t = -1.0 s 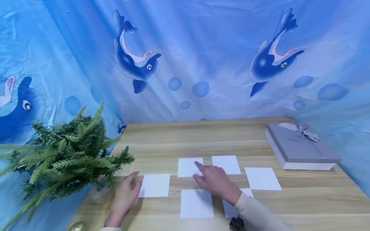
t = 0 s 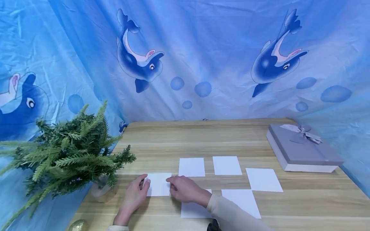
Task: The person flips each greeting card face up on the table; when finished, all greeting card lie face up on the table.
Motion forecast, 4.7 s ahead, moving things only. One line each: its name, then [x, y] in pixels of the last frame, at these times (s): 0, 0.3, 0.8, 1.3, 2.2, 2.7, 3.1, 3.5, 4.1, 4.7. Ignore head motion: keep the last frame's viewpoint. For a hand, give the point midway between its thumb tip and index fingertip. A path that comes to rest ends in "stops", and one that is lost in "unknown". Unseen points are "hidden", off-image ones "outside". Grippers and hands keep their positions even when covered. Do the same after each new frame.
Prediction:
white and blue calligraphy greeting card: [157, 184] [158, 184] [156, 183] [157, 176] [157, 178] [158, 179] [158, 180] [159, 183] stops
left hand: [143, 179] [143, 178] [141, 176] [138, 174] [136, 172] [139, 173] [140, 174] [143, 175] [145, 178] [146, 177]
right hand: [165, 187] [165, 189] [165, 188] [166, 184] [167, 180] [169, 180] [171, 178] [171, 180] [173, 182] [171, 183]

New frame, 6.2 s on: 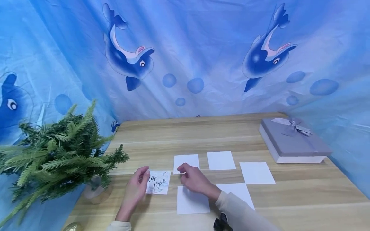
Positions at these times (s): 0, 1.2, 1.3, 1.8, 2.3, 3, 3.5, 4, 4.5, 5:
white and blue calligraphy greeting card: [157, 182] [157, 182] [157, 182] [157, 182] [152, 185] stops
left hand: [144, 171] [169, 162] [169, 162] [171, 162] [161, 171] [170, 160] [170, 159] [169, 158] [167, 157] [165, 157]
right hand: [177, 176] [199, 166] [199, 166] [197, 166] [197, 166] [197, 167] [197, 166] [198, 165] stops

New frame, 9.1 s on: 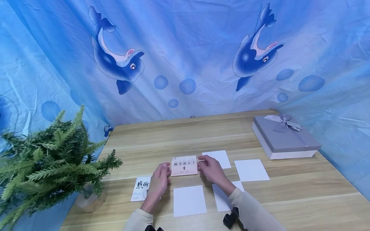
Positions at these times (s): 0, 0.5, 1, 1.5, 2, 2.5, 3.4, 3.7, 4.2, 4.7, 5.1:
pink greeting card: [190, 200] [190, 200] [190, 200] [190, 200] [188, 200] [187, 197] [187, 189] stops
left hand: [164, 166] [163, 166] [157, 179] [161, 195] [163, 194] [163, 192] [161, 190] [162, 191] stops
right hand: [196, 162] [196, 163] [198, 169] [201, 192] [198, 194] [199, 192] [200, 191] [202, 189] [198, 189] stops

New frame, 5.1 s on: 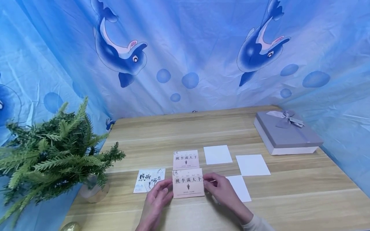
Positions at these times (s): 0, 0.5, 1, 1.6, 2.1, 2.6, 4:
left hand: [165, 186] [165, 187] [165, 187] [166, 187] [166, 187] [165, 187] [209, 175]
right hand: [199, 182] [200, 183] [200, 186] [200, 188] [199, 189] [198, 189] [244, 179]

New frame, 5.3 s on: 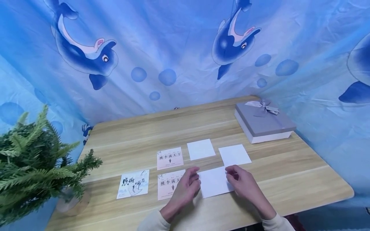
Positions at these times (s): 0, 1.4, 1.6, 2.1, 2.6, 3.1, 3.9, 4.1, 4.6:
white and blue calligraphy greeting card: [215, 182] [215, 173] [214, 173] [213, 176] [213, 178] stops
left hand: [197, 176] [194, 175] [194, 175] [193, 176] [194, 178] [195, 180] [195, 180] [195, 180] [179, 158]
right hand: [224, 175] [228, 172] [227, 173] [226, 171] [225, 173] [224, 172] [223, 172] [222, 173] [223, 161]

